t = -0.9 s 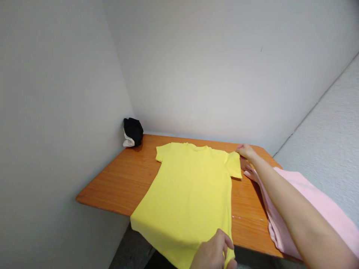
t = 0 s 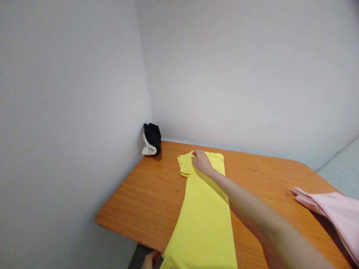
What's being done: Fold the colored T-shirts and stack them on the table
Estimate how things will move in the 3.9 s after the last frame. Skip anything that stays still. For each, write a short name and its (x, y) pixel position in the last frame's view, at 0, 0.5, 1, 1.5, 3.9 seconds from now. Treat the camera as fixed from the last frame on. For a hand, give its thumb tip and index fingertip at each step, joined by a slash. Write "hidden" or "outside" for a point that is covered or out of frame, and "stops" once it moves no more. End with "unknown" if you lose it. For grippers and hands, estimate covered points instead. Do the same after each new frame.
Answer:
yellow T-shirt: (205, 209) (210, 218) (186, 208) (177, 216) (154, 196)
right hand: (191, 158)/(192, 154) (190, 178)/(195, 165) (170, 183)/(177, 168) (160, 195)/(168, 180) (173, 204)/(176, 201)

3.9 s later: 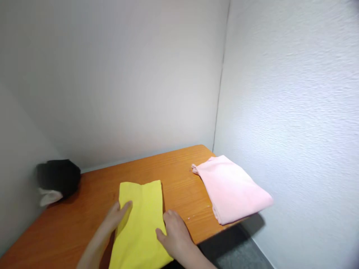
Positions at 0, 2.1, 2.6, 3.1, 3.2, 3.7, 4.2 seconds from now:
yellow T-shirt: (140, 224) (241, 172) stops
white T-shirt: (49, 197) (109, 194) (103, 193) (69, 180) (66, 168) outside (177, 256)
left hand: (136, 200)/(133, 201) (131, 188)/(124, 192) (123, 181)/(118, 182) (67, 166)/(69, 167) (81, 170)/(86, 169) outside (115, 222)/(113, 230)

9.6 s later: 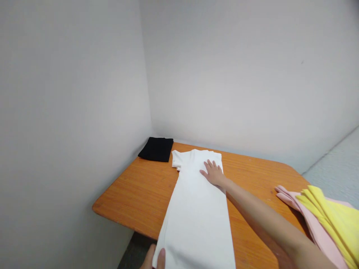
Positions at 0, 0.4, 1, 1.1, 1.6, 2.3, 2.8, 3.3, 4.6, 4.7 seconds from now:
white T-shirt: (197, 209) (194, 211) (173, 193) (172, 191) (171, 196) (172, 206) (179, 204) (179, 211) (175, 223) (175, 224)
right hand: (202, 169)/(204, 161) (187, 177)/(193, 166) (160, 184)/(170, 171) (158, 184)/(168, 170) (150, 223)/(155, 204) (179, 209)/(178, 198) (180, 172)/(177, 168) (185, 182)/(182, 173) unknown

